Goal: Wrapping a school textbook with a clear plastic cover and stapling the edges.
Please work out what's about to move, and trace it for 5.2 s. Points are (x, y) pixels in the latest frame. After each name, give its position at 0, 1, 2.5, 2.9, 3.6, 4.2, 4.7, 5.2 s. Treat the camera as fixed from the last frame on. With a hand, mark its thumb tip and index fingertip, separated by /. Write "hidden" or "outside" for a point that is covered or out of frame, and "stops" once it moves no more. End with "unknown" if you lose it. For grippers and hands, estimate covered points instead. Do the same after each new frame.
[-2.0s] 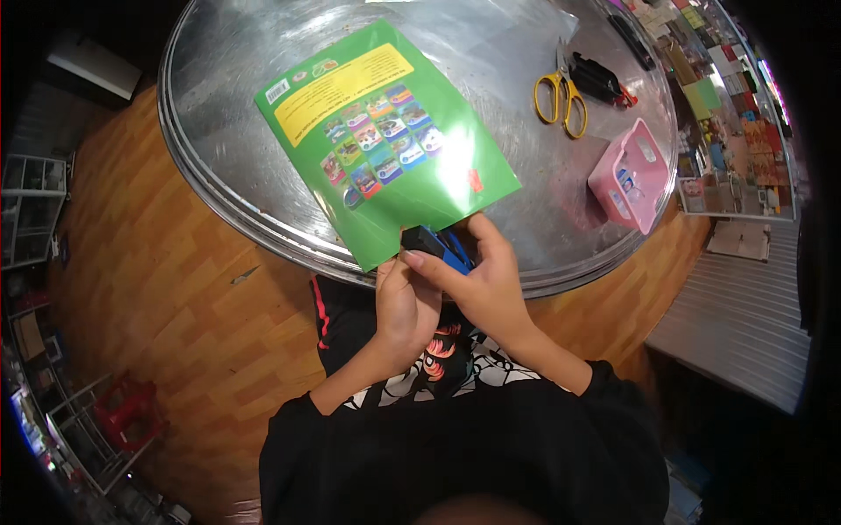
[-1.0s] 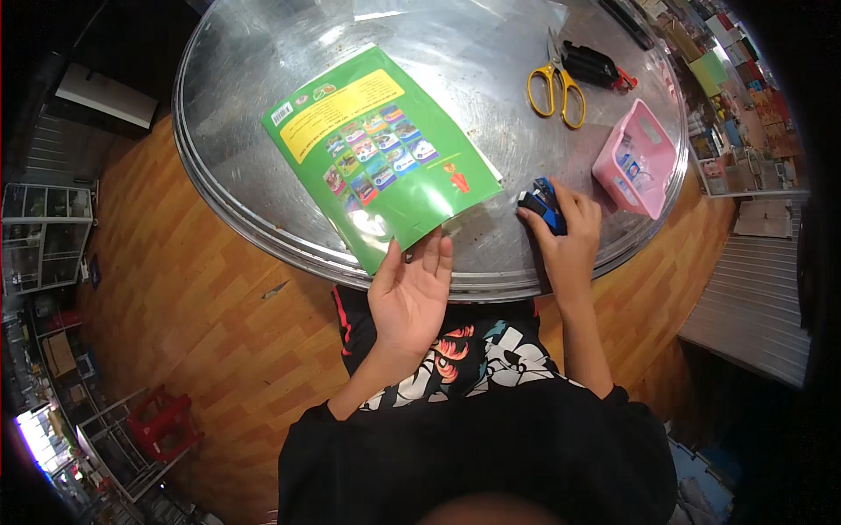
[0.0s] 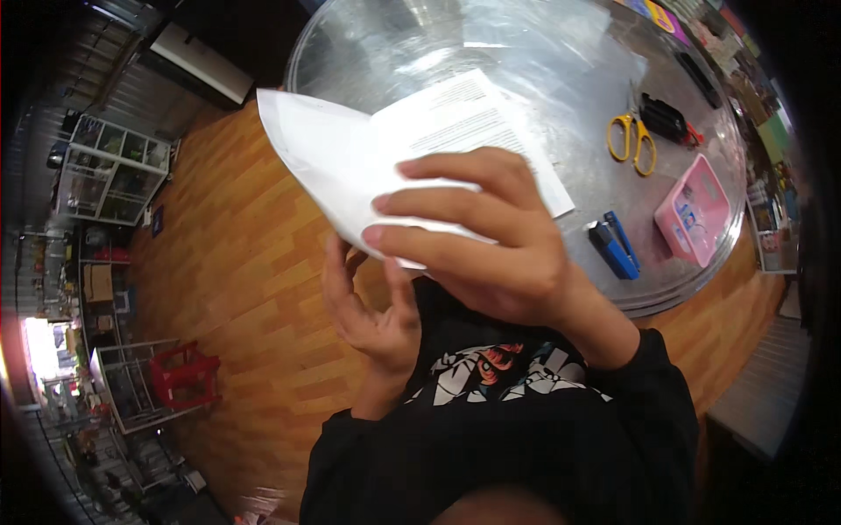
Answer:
green textbook with clear plastic cover: (414, 151) (368, 197) (322, 214) (324, 214) (328, 218) (340, 217) (369, 194) (456, 170)
left hand: (392, 259)/(333, 238) (307, 300)/(307, 291) (303, 312)/(298, 300) (299, 300)/(312, 299) (303, 307)/(316, 313) (303, 305)/(310, 315) (381, 279)/(385, 265) (510, 295)/(519, 289)
right hand: (427, 253)/(396, 236) (411, 254)/(402, 244) (301, 289)/(303, 288) (302, 296)/(305, 294) (307, 303)/(311, 295) (351, 328)/(320, 311) (420, 276)/(412, 261) (555, 227)/(548, 239)

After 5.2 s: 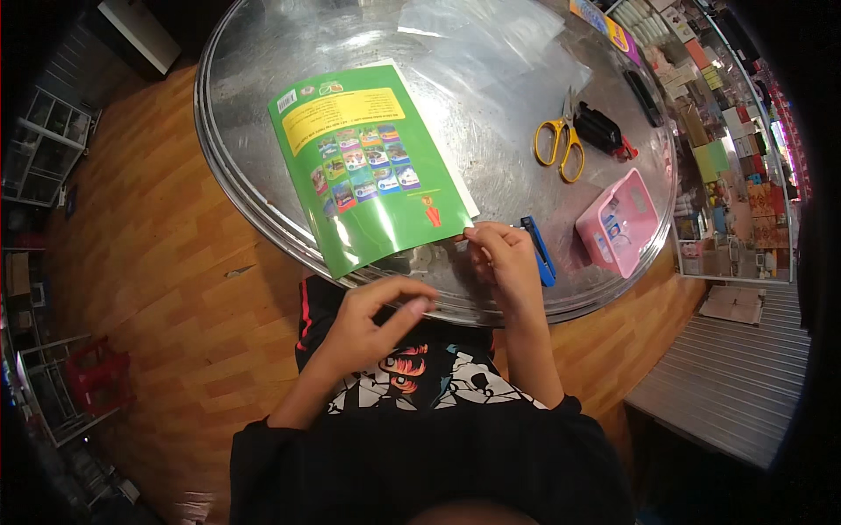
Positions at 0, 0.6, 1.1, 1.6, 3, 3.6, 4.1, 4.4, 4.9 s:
green textbook with clear plastic cover: (367, 163) (350, 144) (352, 144) (346, 147) (330, 128) (339, 125) (356, 134) (361, 140) (361, 150)
blue and black stapler: (537, 252) (537, 252) (537, 252) (522, 240) (434, 239) (423, 230) (520, 225) (533, 231) (526, 223)
left hand: (419, 303)/(429, 296) (333, 237)/(350, 254) (392, 244)/(401, 254) (392, 241)/(397, 249) (400, 225)/(399, 222) (403, 230)/(398, 229) (380, 259)/(359, 274) (378, 194)/(343, 142) (299, 211)/(269, 191)
right hand: (471, 231)/(462, 242) (404, 247)/(390, 257) (415, 252)/(407, 259) (504, 237)/(534, 209) (427, 212)/(418, 195) (400, 206)/(400, 197) (505, 226)/(513, 207) (511, 234)/(521, 214) (505, 223)/(535, 202)

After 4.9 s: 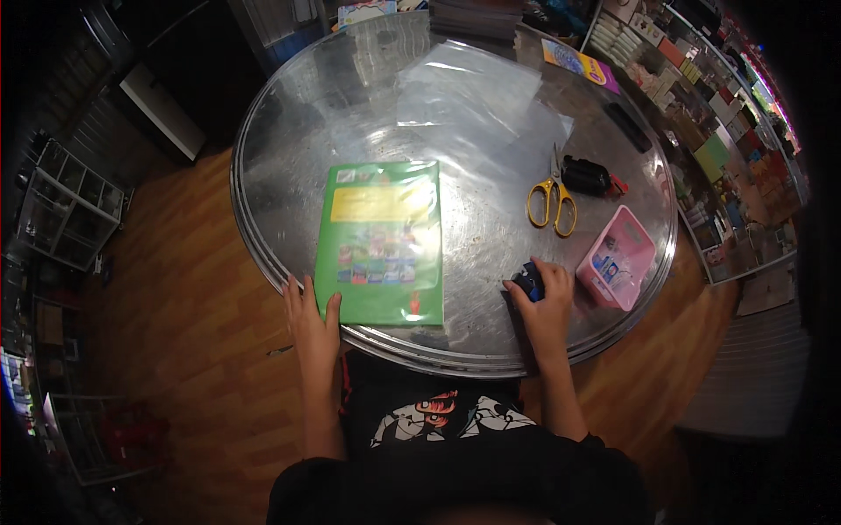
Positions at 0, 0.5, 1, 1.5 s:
green textbook with clear plastic cover: (381, 240) (367, 300) (401, 375) (220, 254)
left hand: (334, 296)/(307, 279) (342, 364)/(343, 354) (277, 359)/(273, 331) (163, 295)/(180, 265)
right hand: (511, 286)/(535, 261) (511, 281)/(528, 259) (440, 270)/(384, 300) (327, 171)/(266, 197)

